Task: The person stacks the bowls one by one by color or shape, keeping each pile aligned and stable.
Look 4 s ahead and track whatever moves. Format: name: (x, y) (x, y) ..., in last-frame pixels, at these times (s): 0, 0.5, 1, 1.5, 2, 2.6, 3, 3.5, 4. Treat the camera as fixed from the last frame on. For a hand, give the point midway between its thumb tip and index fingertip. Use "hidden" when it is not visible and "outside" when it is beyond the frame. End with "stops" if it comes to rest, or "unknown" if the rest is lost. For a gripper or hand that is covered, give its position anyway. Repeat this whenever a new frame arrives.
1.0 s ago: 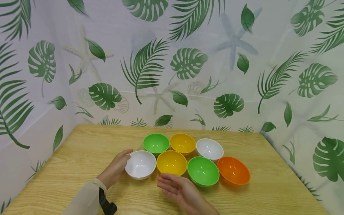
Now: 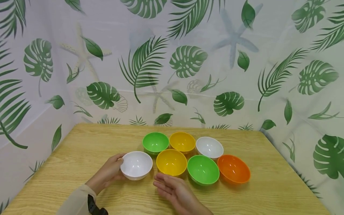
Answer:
white plastic bowl: (137, 165) (137, 160) (146, 159) (153, 157) (161, 158) (170, 160) (178, 164) (183, 173) (185, 183)
left hand: (135, 153) (134, 149) (143, 148) (150, 147) (155, 150) (164, 152) (171, 158) (178, 167) (179, 175)
right hand: (167, 169) (167, 164) (169, 162) (172, 160) (176, 157) (184, 156) (192, 160) (196, 169) (200, 178)

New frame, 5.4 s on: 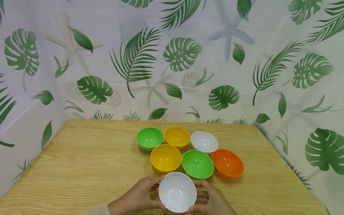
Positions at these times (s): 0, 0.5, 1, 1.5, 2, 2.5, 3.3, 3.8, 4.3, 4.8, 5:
left hand: (175, 185) (174, 184) (173, 181) (173, 166) (183, 145) (183, 136) (190, 138) (190, 142) (190, 145) stops
right hand: (194, 187) (193, 187) (192, 186) (201, 181) (217, 159) (227, 140) (226, 130) (223, 132) (220, 131) (217, 134) (216, 134)

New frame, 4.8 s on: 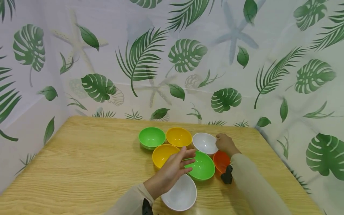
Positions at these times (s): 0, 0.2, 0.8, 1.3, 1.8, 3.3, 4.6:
white plastic bowl: (206, 143) (206, 143) (206, 144) (208, 141) (210, 136) (203, 142) (192, 150)
left hand: (195, 144) (195, 145) (194, 146) (195, 147) (193, 144) (187, 140) (180, 139)
right hand: (218, 136) (217, 136) (218, 138) (221, 136) (223, 134) (218, 135) (207, 143)

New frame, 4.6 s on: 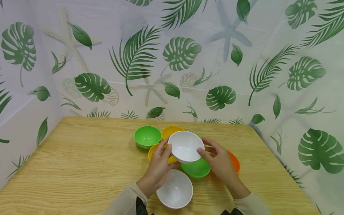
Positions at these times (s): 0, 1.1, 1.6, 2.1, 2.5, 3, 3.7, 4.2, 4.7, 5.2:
white plastic bowl: (187, 147) (188, 151) (184, 158) (180, 170) (179, 176) (176, 183) (175, 187) stops
left hand: (176, 137) (179, 144) (178, 151) (175, 160) (174, 165) (173, 174) (171, 179) stops
right hand: (202, 140) (202, 150) (198, 156) (194, 167) (192, 171) (190, 179) (188, 181) stops

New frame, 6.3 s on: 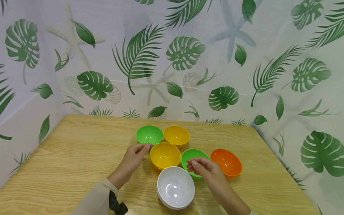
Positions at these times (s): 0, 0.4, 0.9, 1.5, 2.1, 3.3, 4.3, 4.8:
yellow plastic bowl: (166, 156) (166, 156) (166, 156) (166, 156) (168, 153) (174, 149) (176, 148) (177, 147)
left hand: (158, 142) (156, 144) (160, 147) (160, 148) (160, 145) (167, 141) stops
right hand: (193, 157) (196, 152) (197, 150) (198, 150) (197, 149) (194, 148) (199, 145) (199, 146)

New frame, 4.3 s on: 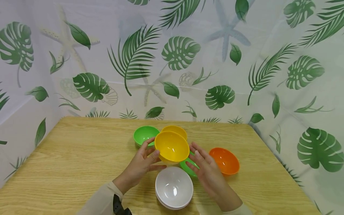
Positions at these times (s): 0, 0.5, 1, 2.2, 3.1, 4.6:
yellow plastic bowl: (172, 147) (172, 146) (175, 149) (181, 157) (180, 170) (175, 185)
left hand: (166, 140) (165, 138) (166, 139) (174, 149) (174, 159) (171, 173)
right hand: (196, 144) (196, 145) (192, 148) (197, 153) (195, 164) (189, 178)

